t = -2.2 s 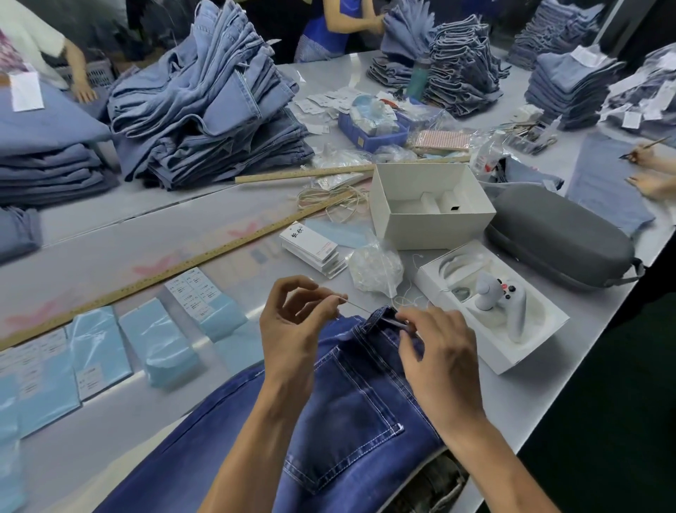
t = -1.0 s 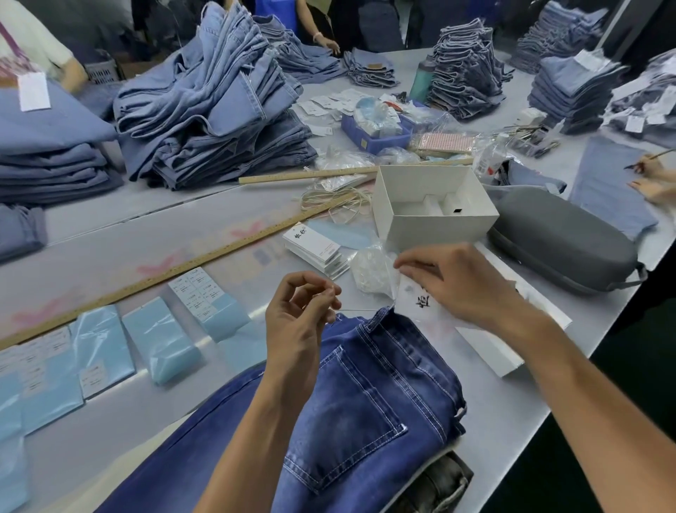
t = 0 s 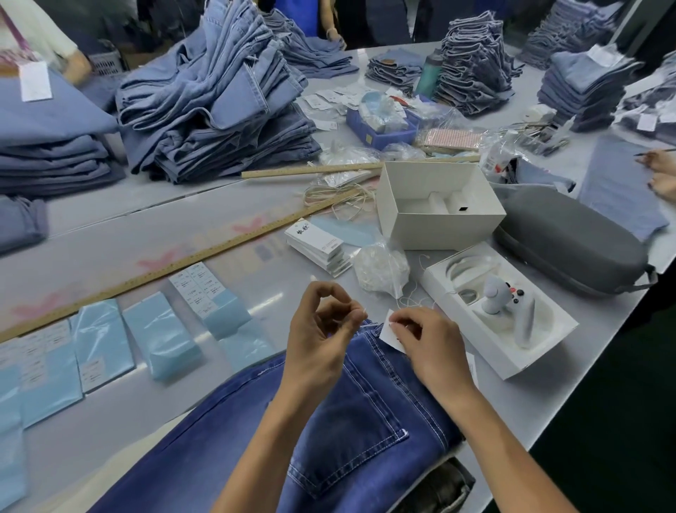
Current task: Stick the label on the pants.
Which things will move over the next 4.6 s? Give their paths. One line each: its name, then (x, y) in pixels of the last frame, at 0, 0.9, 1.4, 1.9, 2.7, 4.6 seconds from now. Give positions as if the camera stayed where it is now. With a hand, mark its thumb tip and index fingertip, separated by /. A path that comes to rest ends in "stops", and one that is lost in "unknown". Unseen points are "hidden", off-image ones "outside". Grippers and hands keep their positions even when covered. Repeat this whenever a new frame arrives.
white hang tag: (407, 341) (385, 333) (389, 337) (380, 330) (380, 330) hidden
grey-green pants: hidden hidden hidden hidden outside (326, 475)
thin white tag string: (375, 316) (385, 333) (390, 332) hidden hidden hidden
left hand: (363, 313)/(348, 303) (383, 330)/(376, 318) (391, 327)/(381, 320) (361, 323)/(355, 305) outside (93, 497)/(127, 490)
right hand: (396, 325)/(391, 321) (386, 330)/(387, 322) (392, 333)/(392, 324) (393, 330)/(383, 316) outside (432, 350)/(421, 303)

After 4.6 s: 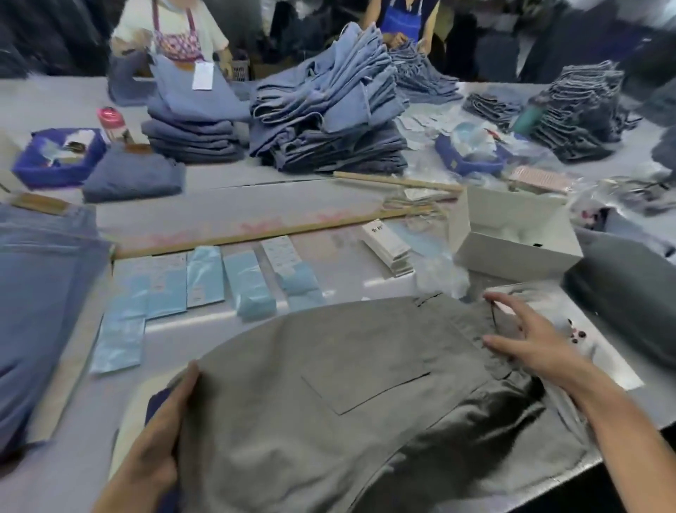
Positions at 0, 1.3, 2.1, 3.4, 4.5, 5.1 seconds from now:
grey-green pants: (370, 407) (347, 405) (351, 402) (346, 394) (324, 356) (255, 323)
left hand: (209, 360)/(226, 367) (416, 359)/(427, 368) (423, 325)/(419, 327) (389, 318)/(393, 310) (281, 360)/(282, 337) (228, 308)/(230, 306)
right hand: (481, 343)/(480, 299) (462, 453)/(471, 396) (463, 442)/(455, 447) (404, 382)/(407, 378) (396, 343)/(401, 303) (264, 267)/(267, 264)

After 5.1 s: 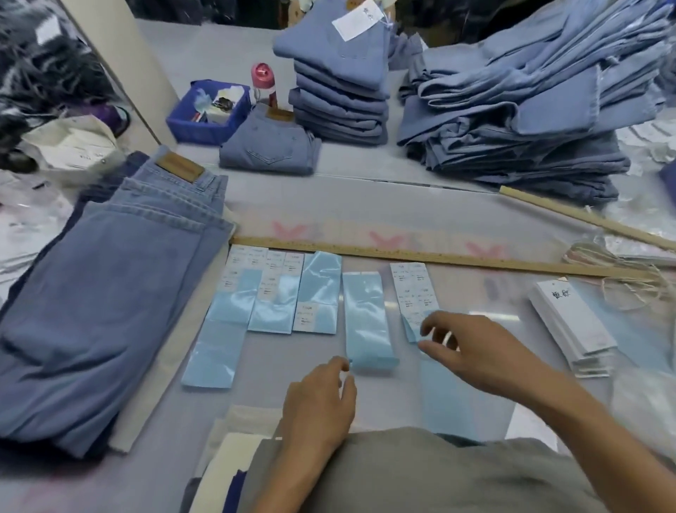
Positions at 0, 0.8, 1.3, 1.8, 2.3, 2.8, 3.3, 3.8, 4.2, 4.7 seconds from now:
blue sheet of labels: (368, 319) (367, 321) (370, 324) (368, 323) (366, 309) (380, 282) (376, 298) (367, 304) (369, 300) (365, 295)
small white sticker label: hidden hidden hidden hidden hidden (408, 323) (395, 340) (384, 342) (378, 337) (375, 334)
left hand: (349, 371)/(350, 364) (348, 329)/(343, 320) (352, 343)/(348, 324) (343, 358)/(356, 329) (349, 359)/(360, 330) (363, 265)/(361, 243) (351, 258)/(353, 243) (345, 274)/(352, 249) (355, 276)/(368, 254) (355, 341)/(359, 336)
right hand: (417, 339)/(420, 334) (382, 328)/(395, 310) (384, 334)/(388, 321) (375, 344)/(380, 319) (381, 329)/(381, 322) (393, 289)/(388, 282) (382, 325)/(379, 316) (392, 336)/(394, 311) (388, 348)/(384, 335) (380, 343)/(380, 340)

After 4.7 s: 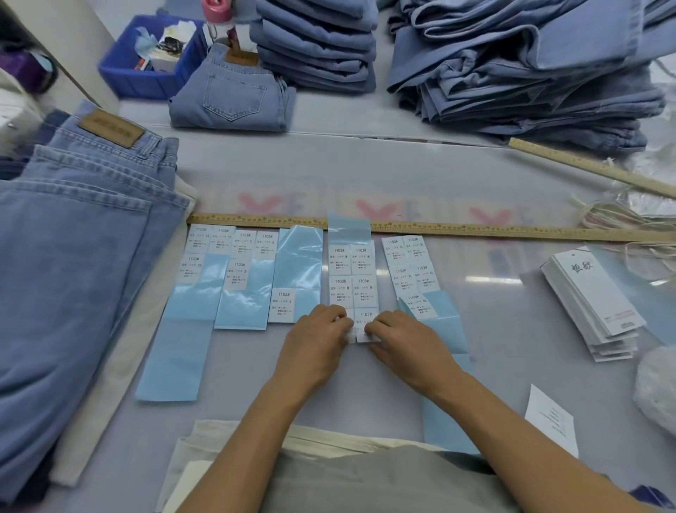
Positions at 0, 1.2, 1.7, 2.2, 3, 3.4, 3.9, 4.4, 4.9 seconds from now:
small white sticker label: (365, 325) (366, 322) (392, 282) (651, 434) outside outside outside outside outside
white hang tag with black characters: (599, 290) (599, 290) (599, 290) (599, 290) (599, 290) (599, 290) (601, 284) (590, 278) (608, 276)
left hand: (342, 334)/(347, 328) (344, 331)/(345, 330) (342, 332)/(346, 331) (661, 447)/(625, 477) outside outside (637, 336)/(625, 320) (635, 311)/(624, 309) (651, 285)/(631, 292)
right hand: (371, 336)/(372, 331) (374, 333)/(379, 335) (404, 289)/(405, 289) outside outside outside outside outside outside

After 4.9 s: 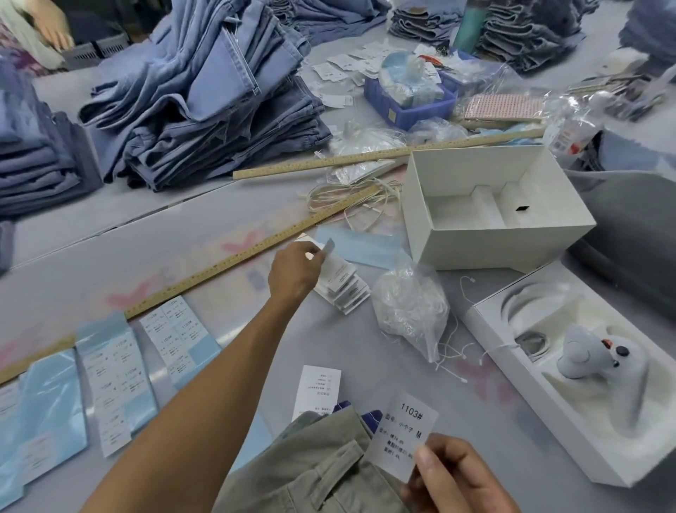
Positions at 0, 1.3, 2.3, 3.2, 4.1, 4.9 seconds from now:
small white sticker label: (401, 436) outside outside outside outside outside
white hang tag with black characters: (316, 250) outside outside outside (348, 505) (345, 502)
thin white tag string: (452, 354) (452, 354) (452, 354) (452, 354) (440, 354) (469, 357)
left hand: (323, 247)/(321, 257) outside outside outside (320, 433)/(325, 434) (317, 425)/(330, 430)
right hand: (408, 458)/(410, 476) outside outside outside (450, 365)/(440, 363) (474, 354)/(474, 348)

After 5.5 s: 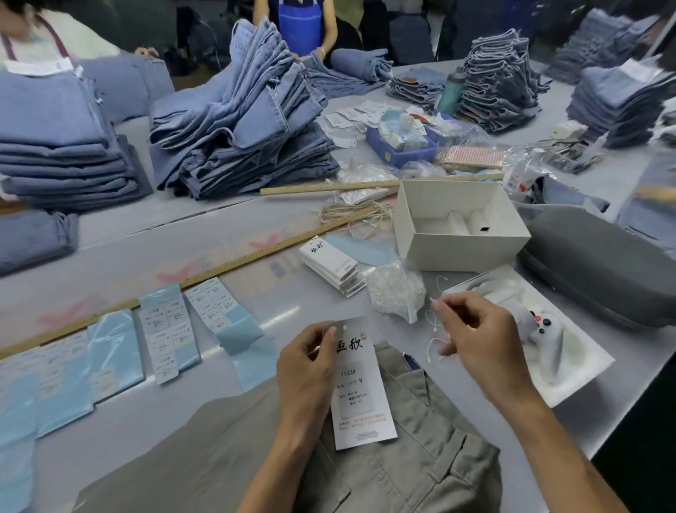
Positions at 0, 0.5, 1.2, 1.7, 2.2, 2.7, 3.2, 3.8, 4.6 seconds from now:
small white sticker label: (354, 390) (355, 428) (354, 448) hidden hidden hidden hidden outside outside
white hang tag with black characters: (357, 385) (355, 425) (355, 449) (374, 324) (589, 458) hidden hidden outside outside
thin white tag string: (433, 315) (351, 359) (330, 391) (339, 323) (465, 402) (474, 478) (456, 464) (359, 388) (470, 457)
left hand: (332, 327)/(346, 330) (336, 369)/(344, 345) (338, 390)/(337, 385) (327, 331)/(326, 332) (428, 417)/(413, 411) (449, 444)/(425, 440) (418, 442)/(435, 433) (341, 363)/(349, 365) (453, 436)/(461, 443)
right hand: (437, 304)/(435, 307) (357, 360)/(356, 365) (341, 394)/(340, 397) (372, 362)/(375, 314) (447, 397)/(445, 388) (453, 481)/(457, 480) (431, 451)/(431, 443) (512, 458)/(506, 437) (487, 453)/(482, 437)

